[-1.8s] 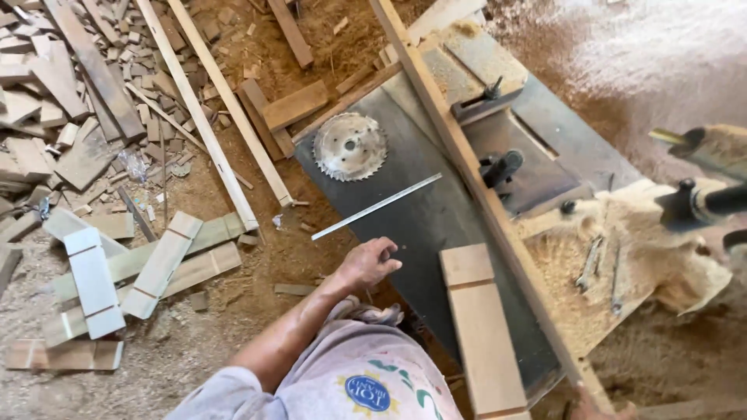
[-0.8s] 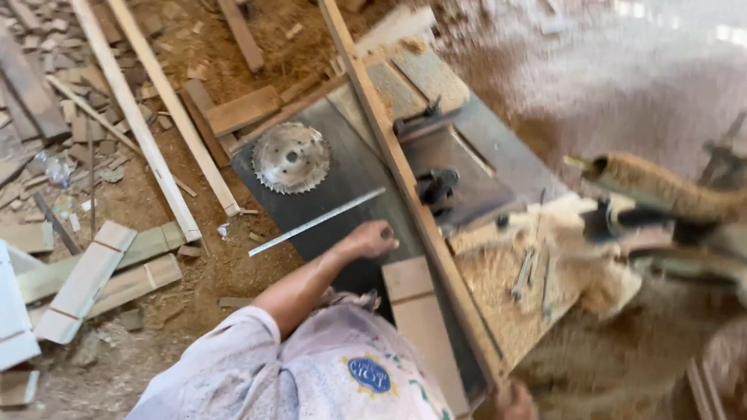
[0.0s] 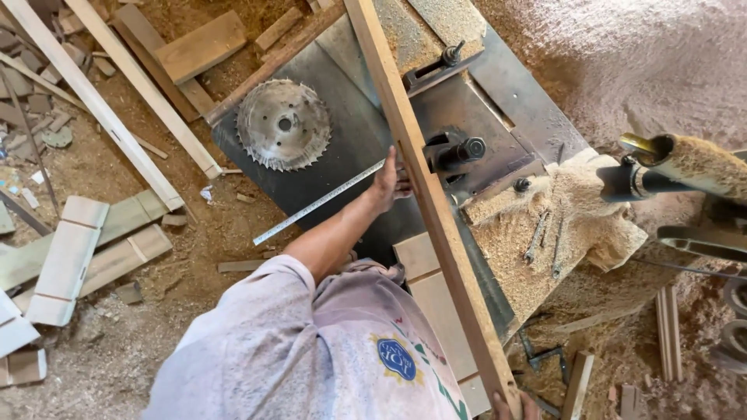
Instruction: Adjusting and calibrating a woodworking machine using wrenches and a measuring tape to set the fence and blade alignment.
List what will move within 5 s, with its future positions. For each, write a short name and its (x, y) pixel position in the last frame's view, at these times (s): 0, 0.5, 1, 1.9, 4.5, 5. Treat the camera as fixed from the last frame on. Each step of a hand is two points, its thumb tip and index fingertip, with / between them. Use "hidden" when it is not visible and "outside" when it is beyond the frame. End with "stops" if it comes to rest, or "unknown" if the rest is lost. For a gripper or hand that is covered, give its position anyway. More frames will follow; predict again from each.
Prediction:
long wooden plank with mortise slots: (423, 181) (384, 169) (446, 211) outside hidden hidden
left hand: (393, 146)/(408, 164) (383, 177)/(383, 189) (455, 268)/(451, 249) outside outside outside

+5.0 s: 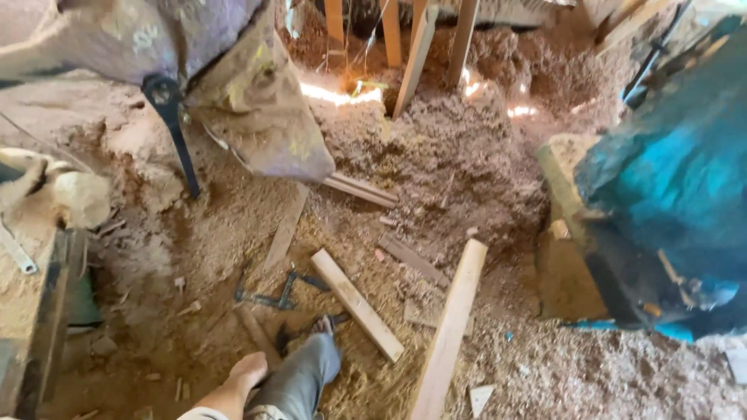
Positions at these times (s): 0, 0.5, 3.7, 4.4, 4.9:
left hand: (276, 360)/(269, 363) (286, 282)/(279, 290) outside outside outside

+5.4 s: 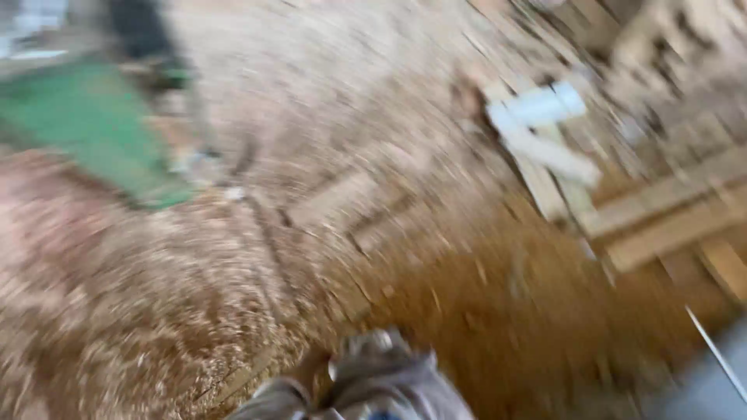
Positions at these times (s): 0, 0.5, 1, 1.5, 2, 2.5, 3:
metal ruler: (721, 359) (721, 359) (721, 359) (725, 303) (724, 300) outside hidden
left hand: (315, 305)/(320, 302) (431, 206)/(431, 203) (537, 201)/(528, 196) (655, 256)/(684, 256) (680, 235)/(689, 247) outside outside

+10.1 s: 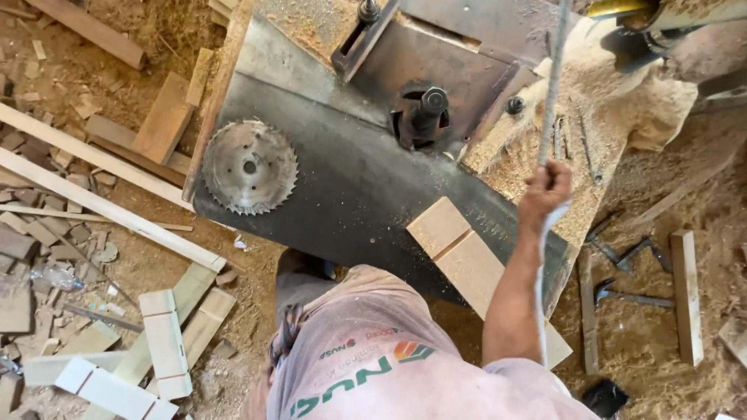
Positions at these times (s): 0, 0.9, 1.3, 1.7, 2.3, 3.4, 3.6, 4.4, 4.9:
metal ruler: (553, 87) (540, 135) (540, 135) (540, 135) (540, 135) (540, 135) (540, 135) (540, 135) hidden
circular saw blade: (250, 167) (250, 167) (250, 167) (250, 167) (245, 171) (208, 192) (193, 209) (156, 273) (159, 199)
left hand: (293, 357)/(285, 324) (298, 396)/(273, 344) (303, 387)/(273, 349) outside/(275, 360) (240, 226)/(215, 229) (189, 213)/(187, 215) (156, 237)/(149, 234) (151, 303)/(151, 306) (206, 299)/(201, 301)
right hand: (543, 168)/(547, 162) (445, 210)/(462, 198) (436, 205)/(454, 193) (351, 198)/(358, 177) (279, 157)/(285, 133) (244, 175)/(263, 162) (237, 186)/(253, 173) (163, 247)/(160, 227) (164, 195)/(165, 189)

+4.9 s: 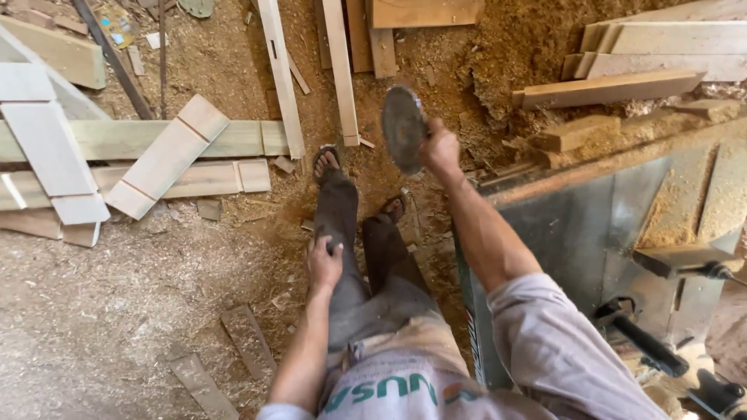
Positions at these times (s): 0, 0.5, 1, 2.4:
circular saw blade: (404, 129) (473, 92) (475, 101) (535, 87)
left hand: (340, 246)/(330, 238) (318, 233)/(313, 229) (316, 236)/(311, 232) (326, 223)/(320, 222)
right hand: (420, 141)/(422, 133) (490, 106)/(494, 96) (501, 111)/(499, 112) (616, 147)/(644, 159)

